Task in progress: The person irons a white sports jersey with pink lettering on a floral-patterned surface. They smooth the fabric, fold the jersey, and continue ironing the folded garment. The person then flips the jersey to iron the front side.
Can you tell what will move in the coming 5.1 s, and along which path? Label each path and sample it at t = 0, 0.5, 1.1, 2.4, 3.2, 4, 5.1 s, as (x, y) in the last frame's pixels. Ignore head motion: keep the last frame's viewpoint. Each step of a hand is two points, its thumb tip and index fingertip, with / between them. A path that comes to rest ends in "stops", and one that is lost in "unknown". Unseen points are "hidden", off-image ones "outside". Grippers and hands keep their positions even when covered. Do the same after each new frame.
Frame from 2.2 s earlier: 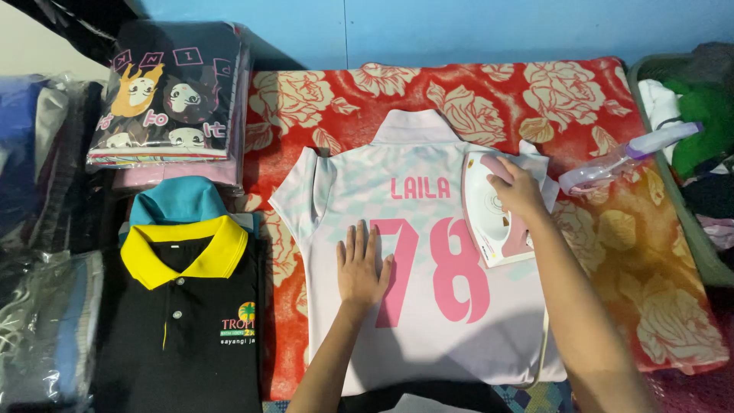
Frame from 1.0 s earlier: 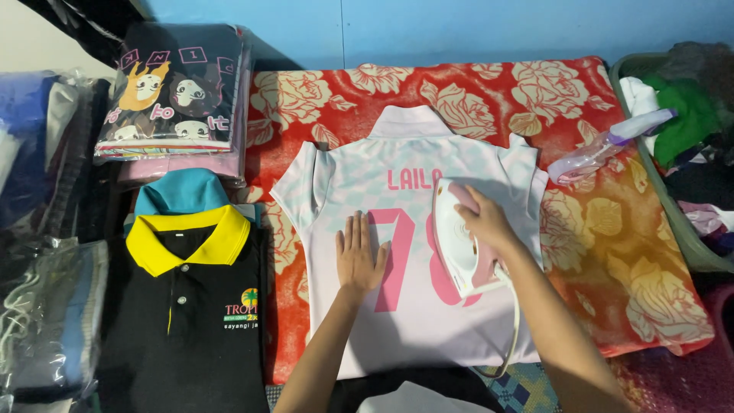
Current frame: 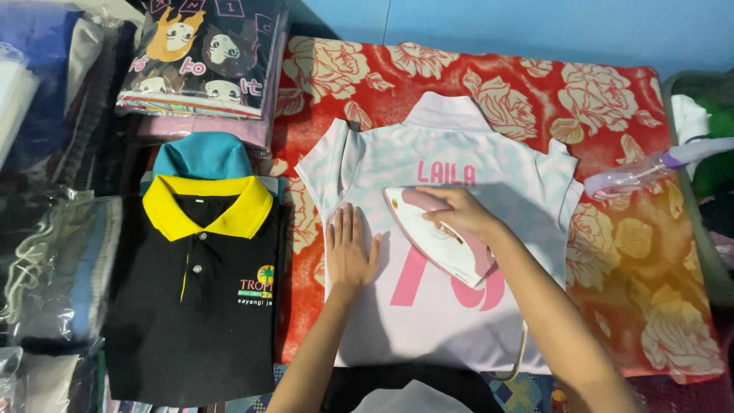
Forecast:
pink and white iron: (443, 234) (408, 199) (402, 181) (475, 229) (457, 198) (434, 183) (489, 209)
right hand: (426, 217)/(419, 186) (395, 169)/(397, 147) (389, 146)/(396, 128) (465, 220)/(458, 192) (449, 176)/(440, 158) (426, 153)/(425, 133) (488, 173)/(495, 156)

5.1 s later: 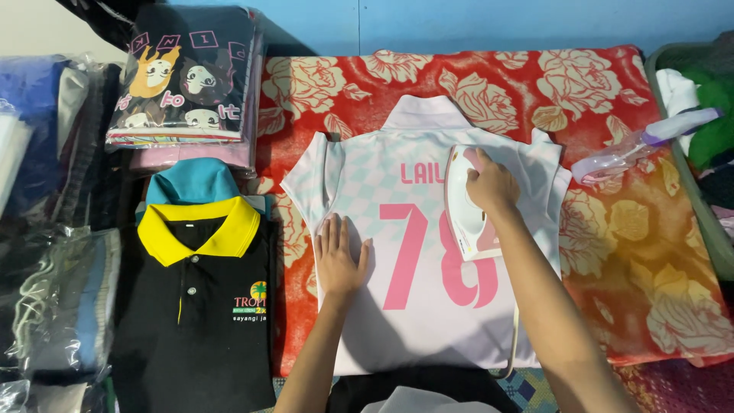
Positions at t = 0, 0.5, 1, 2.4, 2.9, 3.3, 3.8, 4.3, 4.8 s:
pink and white iron: (477, 204) (478, 195) (474, 211) (451, 205) (443, 212) (423, 190) (425, 225) (397, 185) (475, 238)
right hand: (471, 169)/(478, 150) (472, 162)/(477, 141) (470, 179)/(474, 159) (446, 179)/(450, 159) (438, 188)/(442, 165) (413, 161)/(415, 141) (417, 206)/(414, 180) (380, 159)/(377, 137) (466, 227)/(456, 196)

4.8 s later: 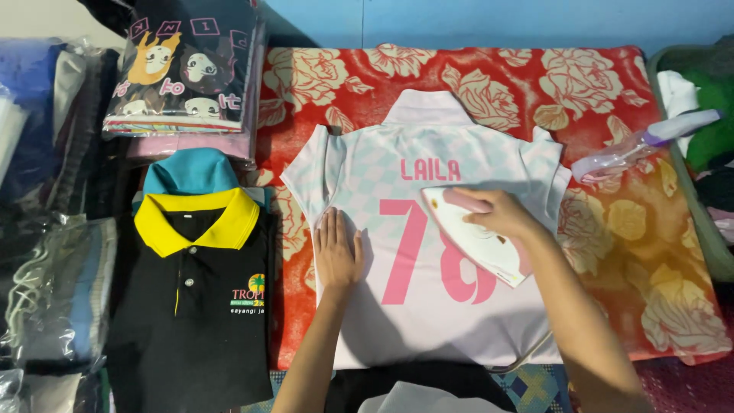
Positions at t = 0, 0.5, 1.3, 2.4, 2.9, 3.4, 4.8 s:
white jersey with pink lettering: (430, 233) (430, 233) (430, 233) (456, 149) (390, 180) (410, 182) (424, 194)
pink and white iron: (476, 234) (502, 214) (640, 277) (652, 270) (661, 269) (668, 272) (668, 272)
clear and purple spray bottle: (640, 146) (640, 146) (640, 146) (640, 146) (640, 146) (651, 148) (700, 146)
left hand: (360, 233)/(340, 211) (361, 235)/(341, 212) (357, 236)/(335, 215) (264, 190)/(273, 187) (315, 257)/(322, 251) (429, 246)/(436, 259) (404, 263)/(400, 253)
right hand: (466, 223)/(456, 193) (488, 187)/(496, 160) (639, 255)/(646, 223) (717, 62)/outside (675, 243)/(690, 233) (617, 174)/(661, 157) (515, 225)/(518, 203)

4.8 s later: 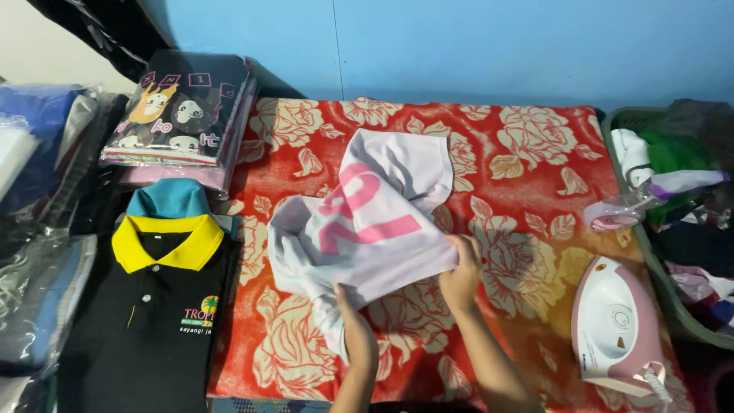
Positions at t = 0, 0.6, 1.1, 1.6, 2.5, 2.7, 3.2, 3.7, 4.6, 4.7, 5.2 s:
white jersey with pink lettering: (367, 227) (382, 258) (412, 244) outside (389, 216) (389, 219) (394, 212) (379, 207) (374, 227) (377, 230) (370, 184)
left hand: (335, 290)/(338, 281) (230, 323)/(236, 296) (292, 179)/(293, 174) outside (267, 316)/(247, 313) (260, 333)/(239, 318) (313, 173)/(301, 150) (199, 210)/(194, 199) (249, 365)/(236, 374) (248, 359)/(240, 366) (235, 167)/(235, 168)
right hand: (447, 258)/(447, 237) (588, 293)/(600, 278) (545, 176)/(533, 154) outside (533, 319)/(517, 292) (529, 323)/(517, 299) (512, 314)/(509, 294) (513, 312)/(509, 297) (545, 338)/(529, 323) (547, 343)/(534, 324) (528, 201)/(535, 205)

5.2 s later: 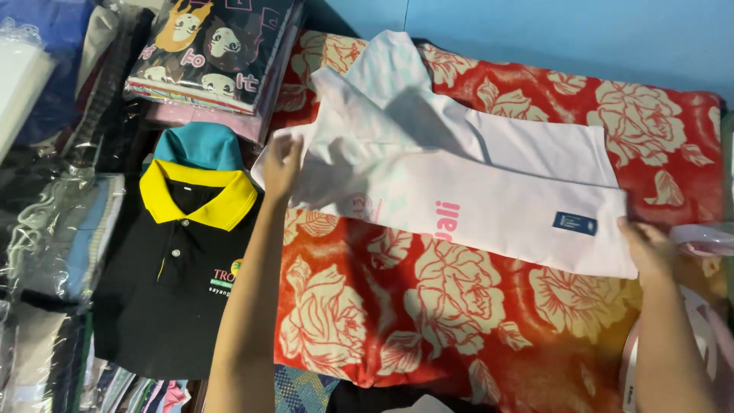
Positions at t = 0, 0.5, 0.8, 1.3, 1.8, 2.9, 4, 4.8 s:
white jersey with pink lettering: (442, 178) (441, 186) (441, 186) (444, 197) (437, 223) (427, 216) (429, 211) (442, 222)
left hand: (293, 141)/(291, 138) (300, 202)/(282, 208) (304, 209)/(291, 209) (302, 219)/(288, 220) (297, 249)/(283, 244) (348, 206)/(337, 176) (313, 227)/(311, 219) (354, 99)/(351, 96)
right hand: (625, 224)/(630, 228) (609, 255)/(627, 271) (610, 254)/(622, 267) (613, 282)/(626, 297) (609, 302)/(618, 303) (390, 187)/(406, 185) (407, 255)/(399, 235) (569, 168)/(566, 159)

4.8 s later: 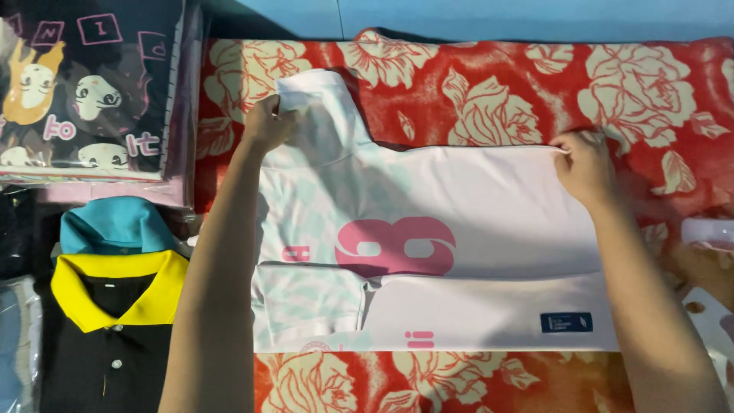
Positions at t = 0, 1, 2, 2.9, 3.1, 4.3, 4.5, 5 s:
white jersey with pink lettering: (424, 241) (411, 292) (426, 281) (397, 283) (385, 289) (368, 271) (372, 273) (406, 267)
left hand: (293, 114)/(289, 110) (250, 347)/(245, 341) (274, 238)/(254, 226) (269, 282)/(235, 265) (292, 303)/(261, 280) (220, 323)/(192, 325) (222, 316)/(181, 321) (344, 256)/(324, 226)
right hand: (560, 154)/(555, 144) (591, 295)/(589, 282) (582, 206)/(599, 201) (352, 252)/(362, 242) (328, 266)/(327, 236) (234, 239)/(216, 216) (237, 232)/(222, 205) (405, 236)/(419, 204)

